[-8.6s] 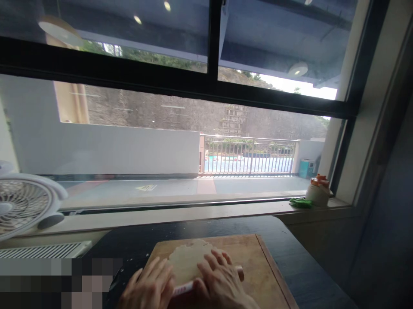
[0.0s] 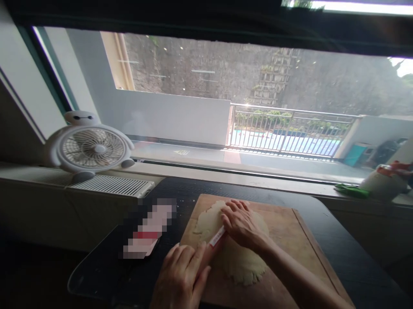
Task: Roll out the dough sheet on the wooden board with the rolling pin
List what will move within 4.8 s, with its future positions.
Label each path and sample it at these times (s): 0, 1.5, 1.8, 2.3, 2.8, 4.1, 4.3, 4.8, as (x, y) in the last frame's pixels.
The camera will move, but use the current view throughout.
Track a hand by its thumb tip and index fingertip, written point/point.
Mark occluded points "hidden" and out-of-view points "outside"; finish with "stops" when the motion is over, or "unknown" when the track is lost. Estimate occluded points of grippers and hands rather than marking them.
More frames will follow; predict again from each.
wooden rolling pin with red label: (216, 239) (241, 212) (236, 228) (252, 214) (246, 230) (242, 219) (243, 221) (238, 255)
left hand: (207, 267)/(209, 244) (234, 188)/(230, 193) (222, 219)/(223, 205) (249, 189)/(241, 194) (235, 217)/(235, 209) (224, 197)/(221, 204) (228, 195)/(224, 202) (218, 218)/(213, 228)
right hand: (225, 215)/(222, 212) (264, 225)/(258, 214) (267, 247)/(254, 229) (284, 235)/(271, 220) (278, 253)/(264, 234) (266, 232)/(264, 230) (266, 235)/(263, 230) (270, 277)/(263, 265)

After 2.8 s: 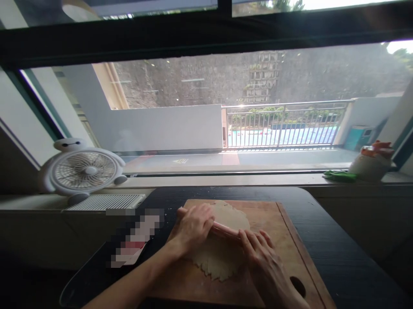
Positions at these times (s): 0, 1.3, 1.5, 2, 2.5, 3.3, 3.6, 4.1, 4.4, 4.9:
wooden rolling pin with red label: (223, 229) (222, 220) (223, 221) (215, 255) (219, 221) (242, 205) (249, 204) stops
left hand: (213, 218)/(216, 210) (205, 201)/(204, 208) (209, 198)/(208, 205) (196, 222)/(194, 231) (209, 197)/(207, 202) (186, 214)/(189, 214) (204, 208)/(196, 215) (211, 217)/(208, 223) (216, 214)/(212, 223) (213, 208)/(209, 214)
right hand: (253, 248)/(239, 231) (244, 229)/(243, 227) (244, 232)/(241, 227) (244, 271)/(238, 261) (239, 220)/(240, 227) (259, 216)/(255, 212) (264, 216)/(262, 209) stops

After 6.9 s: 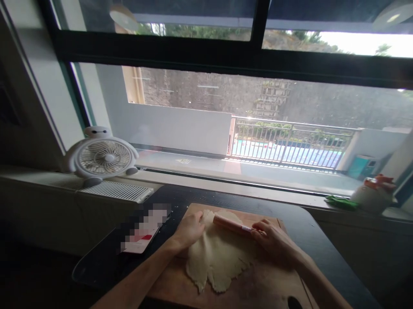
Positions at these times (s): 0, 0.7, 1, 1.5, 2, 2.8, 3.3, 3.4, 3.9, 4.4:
wooden rolling pin with red label: (248, 231) (247, 242) (250, 232) (249, 230) (250, 231) (256, 238) (247, 239) (247, 237) (246, 240) (248, 234)
pale dough sheet: (219, 252) (214, 263) (215, 259) (216, 260) (214, 260) (210, 257) (207, 260) stops
left hand: (203, 223)/(202, 225) (196, 229)/(198, 216) (198, 229)/(196, 213) (199, 236)/(202, 218) (197, 219)/(195, 209) (198, 224)/(199, 216) (193, 227)/(195, 214) stops
right hand: (257, 230)/(256, 231) (211, 228)/(212, 220) (216, 207)/(219, 207) (219, 205)/(220, 206) (221, 205)/(224, 211) (227, 223)/(227, 230) (216, 224)/(215, 219) (216, 224)/(215, 220) (212, 227)/(213, 225) (216, 211)/(217, 212)

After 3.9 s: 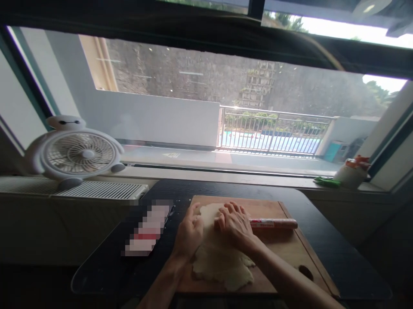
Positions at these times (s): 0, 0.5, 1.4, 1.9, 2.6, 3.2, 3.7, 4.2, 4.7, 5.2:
wooden rolling pin with red label: (256, 224) (255, 218) (255, 214) (287, 215) (259, 223) (254, 220) (253, 220) (252, 214) stops
right hand: (221, 216)/(221, 214) (222, 200)/(222, 202) (224, 190)/(225, 194) (256, 203)/(257, 208) (224, 206)/(225, 211) (219, 206)/(220, 209) (219, 205)/(220, 207) (221, 195)/(223, 199) stops

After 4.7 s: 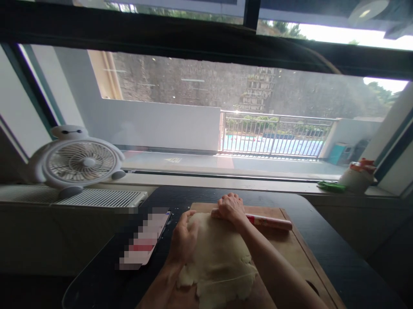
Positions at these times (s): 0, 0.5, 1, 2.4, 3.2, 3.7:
wooden rolling pin with red label: (252, 220) (253, 221) (252, 222) (265, 231) (254, 221) (255, 225)
pale dough sheet: (217, 258) (218, 260) (216, 260) (232, 253) (229, 258) (230, 259)
left hand: (197, 220)/(196, 212) (197, 220)/(196, 212) (199, 219)/(197, 213) (212, 227)/(214, 231) (203, 230)/(203, 213) (203, 232)/(203, 214)
right hand: (221, 199)/(224, 203) (221, 202)/(223, 206) (220, 204)/(222, 209) (232, 214)/(233, 219) (220, 206)/(222, 211) (219, 212)/(220, 218)

